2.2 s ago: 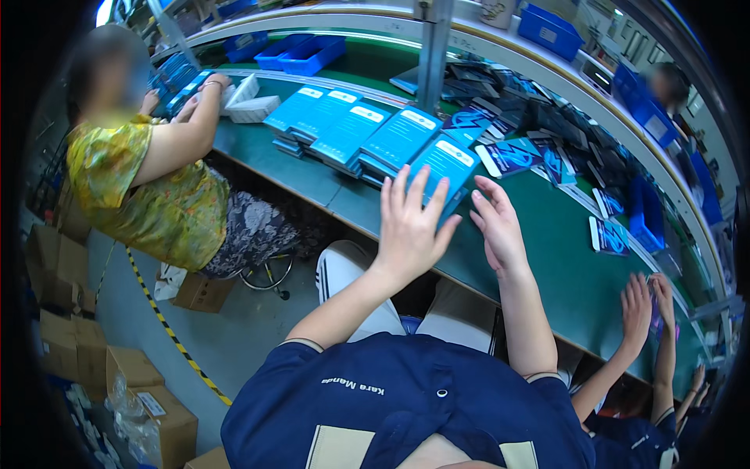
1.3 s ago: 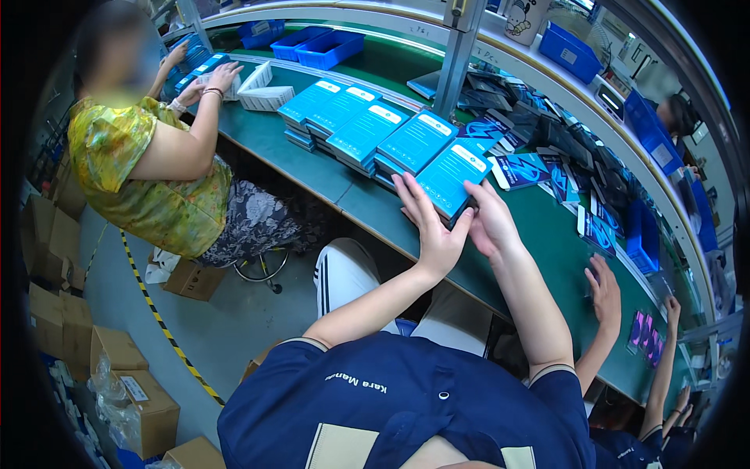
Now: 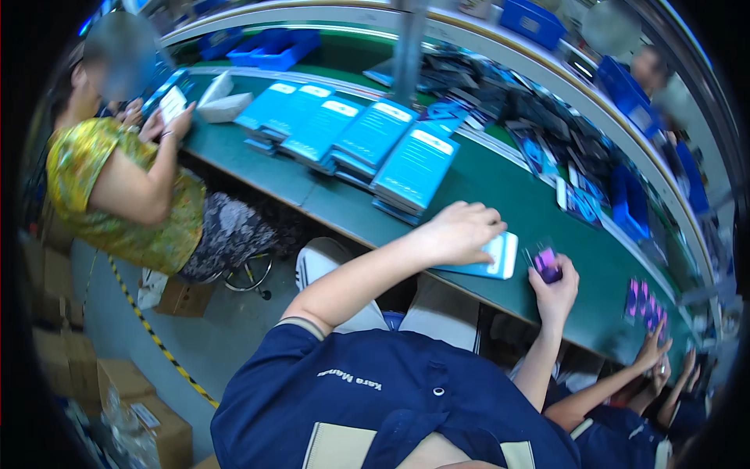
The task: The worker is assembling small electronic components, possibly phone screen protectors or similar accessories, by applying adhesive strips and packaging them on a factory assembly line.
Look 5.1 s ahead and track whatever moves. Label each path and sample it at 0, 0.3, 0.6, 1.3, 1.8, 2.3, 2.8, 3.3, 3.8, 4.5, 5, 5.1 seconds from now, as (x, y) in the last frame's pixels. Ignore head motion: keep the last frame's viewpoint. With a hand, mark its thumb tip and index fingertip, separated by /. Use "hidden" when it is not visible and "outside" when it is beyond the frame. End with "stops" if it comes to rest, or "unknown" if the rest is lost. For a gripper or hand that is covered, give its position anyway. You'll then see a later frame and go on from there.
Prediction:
blue retail box: (478, 256) (469, 258) (470, 258) (496, 237) (509, 232) (466, 195) (448, 186) (432, 186) stops
blue retail box: (579, 202) (579, 202) (579, 202) (579, 202) (579, 202) (578, 209) (525, 231) (496, 232) (502, 264) (520, 255) (520, 246) (516, 246)
clear blister pack with pink and black part: (544, 261) (517, 278) (511, 277) hidden hidden hidden hidden hidden hidden hidden hidden hidden
left hand: (486, 271)/(496, 231) (467, 282)/(485, 233) (471, 285)/(485, 237) (498, 222)/(484, 195) (498, 230)/(499, 192) (476, 230)/(486, 203) (465, 220)/(470, 195) (467, 268)/(493, 237) (494, 268)/(503, 244) (495, 283)/(512, 226) (511, 234)/(489, 210) (507, 226)/(489, 207)
right hand: (530, 273)/(552, 262) (508, 297)/(523, 270) (505, 298)/(508, 262) (506, 238)/(510, 230) (501, 233)/(532, 221) (538, 212)/(563, 196) (504, 250)/(514, 238) (505, 279)/(496, 254) (557, 249)/(574, 241) (524, 277)/(528, 242) (522, 239)/(518, 225) (511, 242)/(513, 232)

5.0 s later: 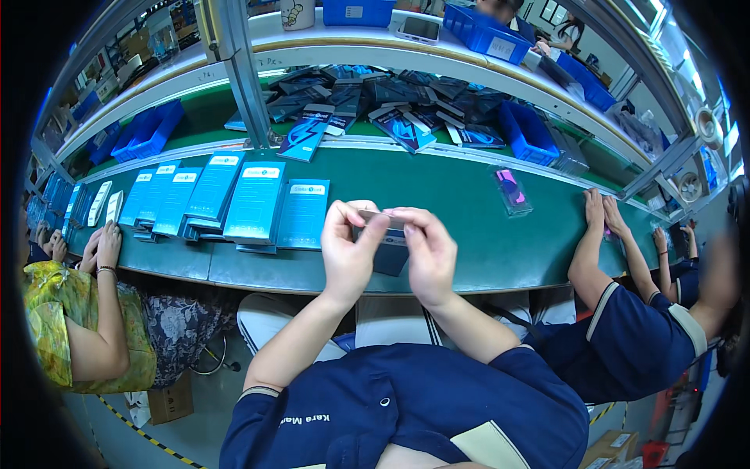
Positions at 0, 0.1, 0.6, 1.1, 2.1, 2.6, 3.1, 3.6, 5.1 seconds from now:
blue retail box: (387, 243) (382, 244) (384, 243) (357, 208) (301, 211) (301, 211) (301, 211) (301, 211) hidden
blue retail box: (404, 129) (404, 129) (404, 129) (404, 129) (389, 251) (388, 257) (403, 220) (395, 237) (300, 203)
clear blister pack with pink and black part: (511, 191) (511, 191) (511, 191) (511, 191) (455, 231) (437, 254) hidden hidden hidden
left hand: (391, 228)/(359, 215) (382, 223)/(357, 212) (381, 221)/(367, 219) (367, 246)/(350, 192) (402, 273)/(393, 222) (401, 281)/(397, 231) (428, 246)/(386, 192) (391, 209)/(373, 198) (349, 225)/(343, 222)
right hand: (405, 227)/(393, 216) (395, 235)/(392, 225) (400, 225)/(417, 222) (373, 184)/(380, 166) (454, 255)/(462, 229) (433, 270)/(432, 234) (441, 217)/(421, 198) (406, 223)/(417, 202) (421, 115)/(420, 94)

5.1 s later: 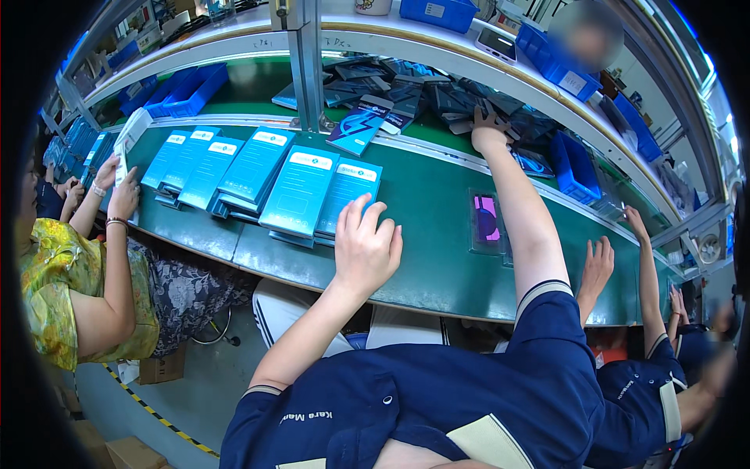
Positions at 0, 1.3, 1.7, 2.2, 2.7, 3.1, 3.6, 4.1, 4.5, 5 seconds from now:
blue retail box: hidden (426, 272) (429, 274) (449, 269) (432, 264) (436, 257) (349, 201) stops
blue retail box: hidden (447, 181) (447, 181) (447, 181) (447, 181) (447, 181) (426, 210) (427, 275) (432, 283) (445, 264)
clear blister pack with pink and black part: (485, 220) (478, 240) (490, 281) hidden hidden hidden hidden hidden hidden hidden
clear blister pack with pink and black part: (519, 238) (519, 238) (519, 238) (519, 238) (519, 238) (519, 238) (519, 238) (496, 253) hidden hidden
left hand: (395, 231)/(389, 227) (403, 299)/(400, 259) (421, 296)/(426, 256) (440, 297)/(442, 229) (431, 235)/(413, 222) (426, 249)/(420, 217) (404, 244)/(394, 195) (433, 282)/(434, 249) (433, 303)/(445, 244) (465, 277)/(429, 236)
right hand: (475, 128)/(477, 106) (460, 260)/(472, 239) (478, 300)/(497, 289) (485, 283)/(491, 251) (439, 252)/(451, 236) (431, 251)/(460, 236) (432, 257)/(431, 226) (487, 265)/(503, 253) (467, 306)/(455, 273) (470, 254)/(453, 230)

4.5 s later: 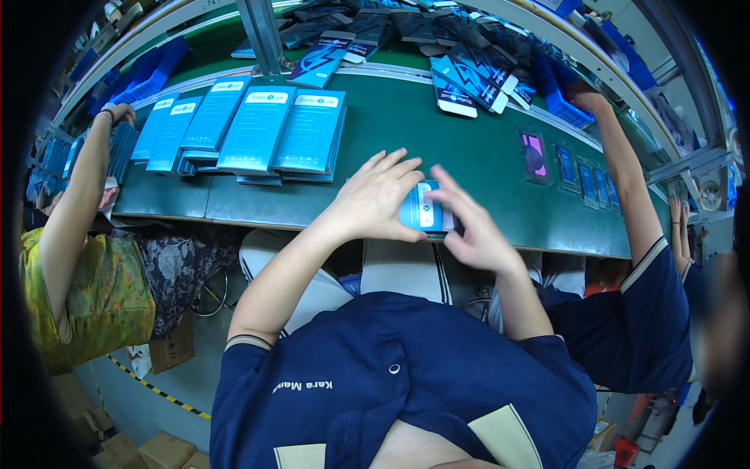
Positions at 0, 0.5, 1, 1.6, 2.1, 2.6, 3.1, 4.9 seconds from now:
blue retail box: (412, 208) (418, 180) (417, 185) (381, 137) (308, 138) stops
blue retail box: (454, 89) (454, 89) (454, 89) (454, 89) (425, 163) (448, 240) (423, 209) (418, 158)
clear blister pack with pink and black part: (534, 156) (534, 156) (534, 156) (534, 156) (534, 156) (515, 193) (515, 193) hidden
left hand: (418, 230)/(424, 166) (445, 196)/(397, 151) (409, 159)/(393, 143) (391, 183)/(376, 118) (431, 222)/(439, 174) (435, 255)/(452, 205) (426, 229)/(453, 201) (421, 184)/(405, 119)
right hand: (454, 231)/(436, 195) (447, 168)/(424, 144) (432, 165)/(452, 143) (422, 122)/(429, 104) (483, 171)/(480, 149) (503, 202)/(520, 198) (500, 206)/(522, 196) (427, 160)/(451, 137)

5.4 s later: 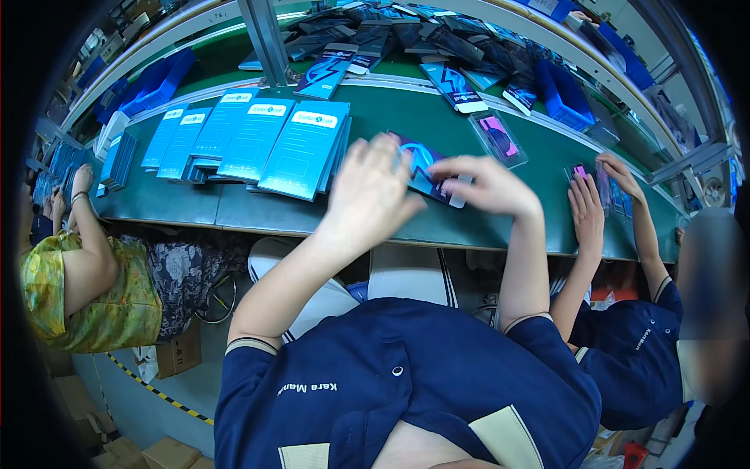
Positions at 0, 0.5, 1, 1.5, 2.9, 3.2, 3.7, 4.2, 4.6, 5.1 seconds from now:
blue retail box: (424, 171) (420, 204) (420, 204) (417, 179) (363, 156) (343, 150) (340, 159) stops
blue retail box: (454, 86) (454, 86) (454, 86) (454, 86) (454, 86) (454, 86) (457, 229) (424, 206) (448, 164) (440, 175)
clear blister pack with pink and black part: (498, 140) (495, 175) hidden hidden hidden hidden hidden hidden hidden hidden
clear blister pack with pink and black part: hidden hidden (500, 140) (500, 140) (500, 140) (499, 146) (510, 173) (482, 208) hidden hidden
left hand: (402, 199)/(393, 154) (424, 209)/(427, 173) (430, 230)/(433, 165) (429, 166)/(396, 149) (395, 174)/(397, 142) (374, 169)/(377, 139) (439, 252)/(451, 209) (435, 235)/(435, 174) (463, 207)/(436, 140) (434, 148)/(418, 138)
right hand: (449, 180)/(436, 161) (489, 194)/(507, 191) (462, 231)/(447, 201) (449, 163)/(442, 149) (481, 163)/(488, 137) (497, 165)/(506, 144) (501, 188)/(518, 172) (480, 235)/(477, 199) (487, 178)/(479, 149) (450, 163)/(466, 144)

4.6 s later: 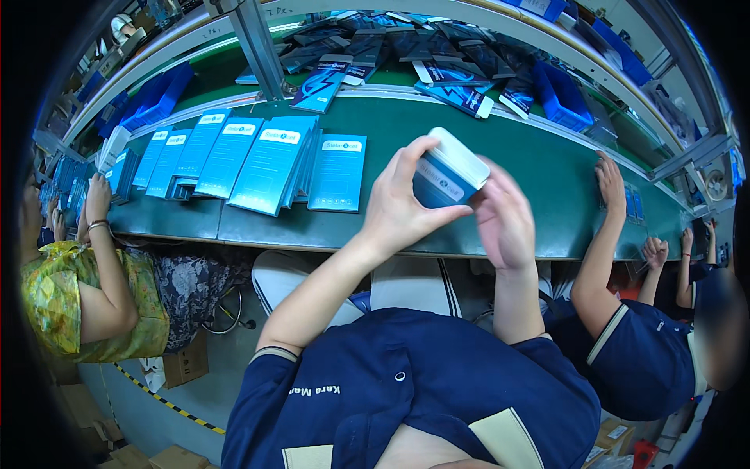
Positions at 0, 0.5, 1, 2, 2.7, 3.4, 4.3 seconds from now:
blue retail box: (443, 176) (434, 188) (430, 175) (333, 168) stops
blue retail box: (451, 74) (451, 74) (451, 74) (448, 242) (427, 226) (427, 193) (382, 151)
clear blister pack with pink and black part: hidden hidden (490, 158) (482, 166) (481, 228) hidden hidden
left hand: (461, 218)/(431, 151) (428, 161)/(412, 151) (431, 200)/(428, 144) (428, 261)/(456, 228) (441, 251)/(439, 190) (427, 169)/(402, 161) (391, 196)/(379, 137)
right hand: (483, 188)/(475, 158) (446, 174)/(461, 154) (434, 169)/(456, 148) (483, 193)/(486, 170) (490, 248)/(481, 220) (444, 190)/(440, 179) (422, 118)/(421, 116)

